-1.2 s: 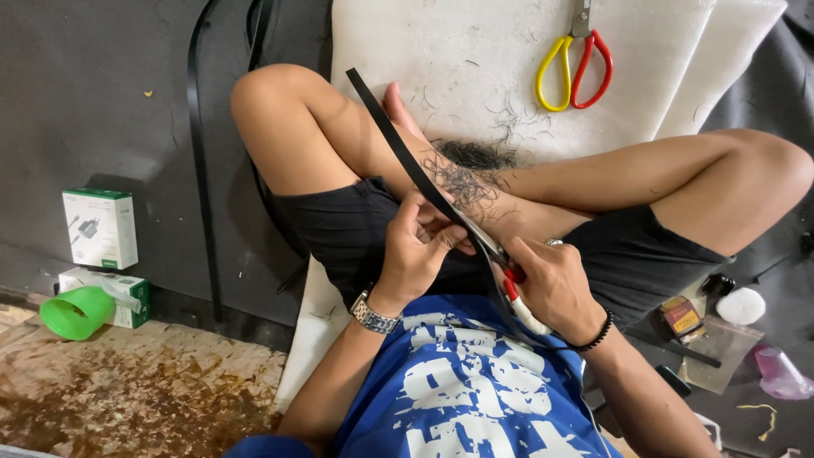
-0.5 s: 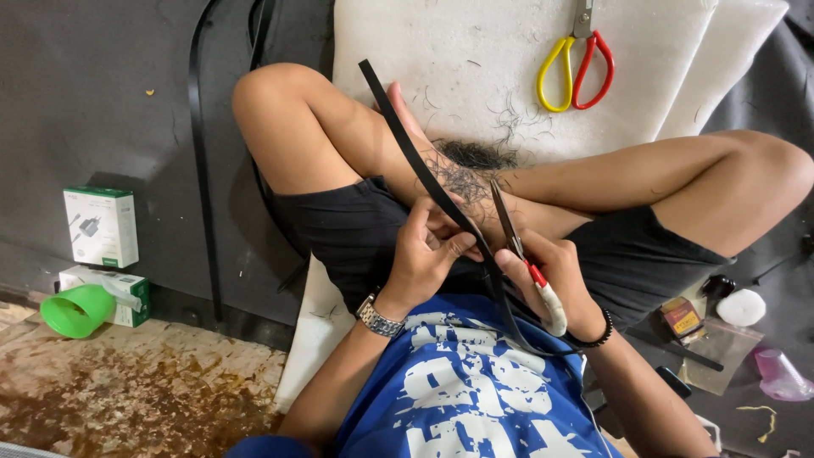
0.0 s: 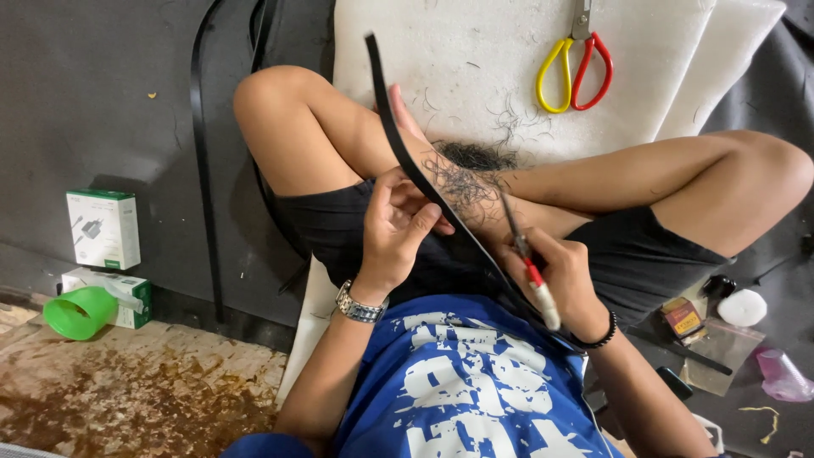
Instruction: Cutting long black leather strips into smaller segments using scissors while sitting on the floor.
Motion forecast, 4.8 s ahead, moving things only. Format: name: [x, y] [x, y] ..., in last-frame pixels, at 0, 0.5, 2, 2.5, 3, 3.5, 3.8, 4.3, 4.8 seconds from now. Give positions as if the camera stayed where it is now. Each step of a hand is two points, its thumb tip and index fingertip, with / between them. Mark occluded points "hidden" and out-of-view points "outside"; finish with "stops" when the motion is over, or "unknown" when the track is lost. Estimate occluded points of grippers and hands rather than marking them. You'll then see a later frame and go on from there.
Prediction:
long black leather strip: [476, 240] [476, 240] [485, 258] [480, 255] [480, 259] [478, 261] [482, 267] [482, 270] [483, 280]
red and white handled scissors: [528, 263] [502, 270] [501, 266] [496, 265] [498, 265] [497, 265] [497, 263] [498, 263] [505, 265]
left hand: [438, 205]/[422, 171] [452, 216]/[433, 189] [458, 234]/[447, 198] [441, 211]/[437, 197] [444, 214]/[444, 205] [440, 213]/[445, 208] [454, 219]/[453, 216] [459, 225]/[459, 222] [467, 229]/[467, 221]
right hand: [503, 254]/[516, 259] [488, 268]/[508, 264] [492, 262]/[507, 262] [481, 265]/[501, 261] [485, 263]/[499, 259] [484, 262]/[498, 257] [482, 261]/[498, 255] [484, 260]/[501, 257] [476, 256]/[489, 258]

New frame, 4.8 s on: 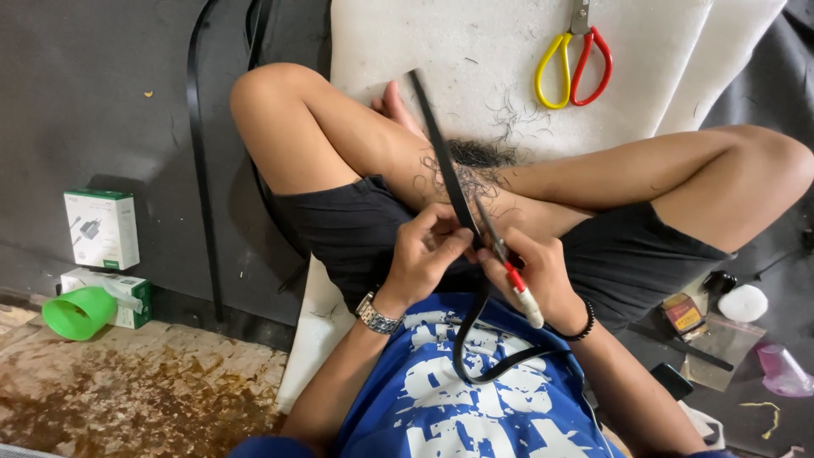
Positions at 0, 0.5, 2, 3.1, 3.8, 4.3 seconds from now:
long black leather strip: [485, 280] [481, 284] [477, 312] [458, 323] [456, 330] [448, 337]
red and white handled scissors: [507, 265] [496, 259] [508, 258] [497, 251] stops
left hand: [469, 228]/[469, 220] [435, 201]/[437, 196] [465, 230]/[463, 229] [439, 201]/[443, 197] [452, 212]/[453, 209] [466, 232]/[467, 226]
right hand: [478, 256]/[491, 257] [481, 252]/[491, 231] [492, 245]/[506, 243] [486, 247]/[498, 239] stops

